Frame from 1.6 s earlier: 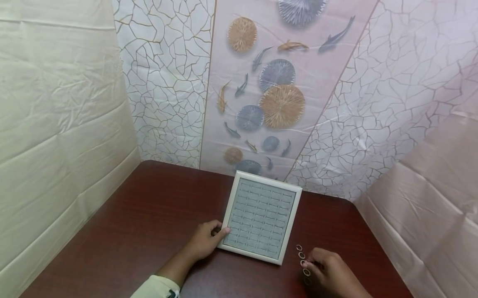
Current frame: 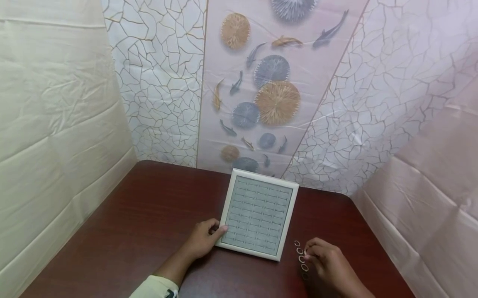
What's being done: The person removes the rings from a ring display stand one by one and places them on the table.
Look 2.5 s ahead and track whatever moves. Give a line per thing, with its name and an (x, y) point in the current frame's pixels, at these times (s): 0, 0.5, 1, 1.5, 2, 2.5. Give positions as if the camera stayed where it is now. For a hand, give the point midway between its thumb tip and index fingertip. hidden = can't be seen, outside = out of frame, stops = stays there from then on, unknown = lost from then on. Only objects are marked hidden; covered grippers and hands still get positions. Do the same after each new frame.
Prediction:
small silver ring: (305, 254) (311, 254) (320, 255) (322, 257) (325, 267) hidden
right hand: (308, 256) (313, 254) (324, 255) (325, 256) (329, 266) unknown

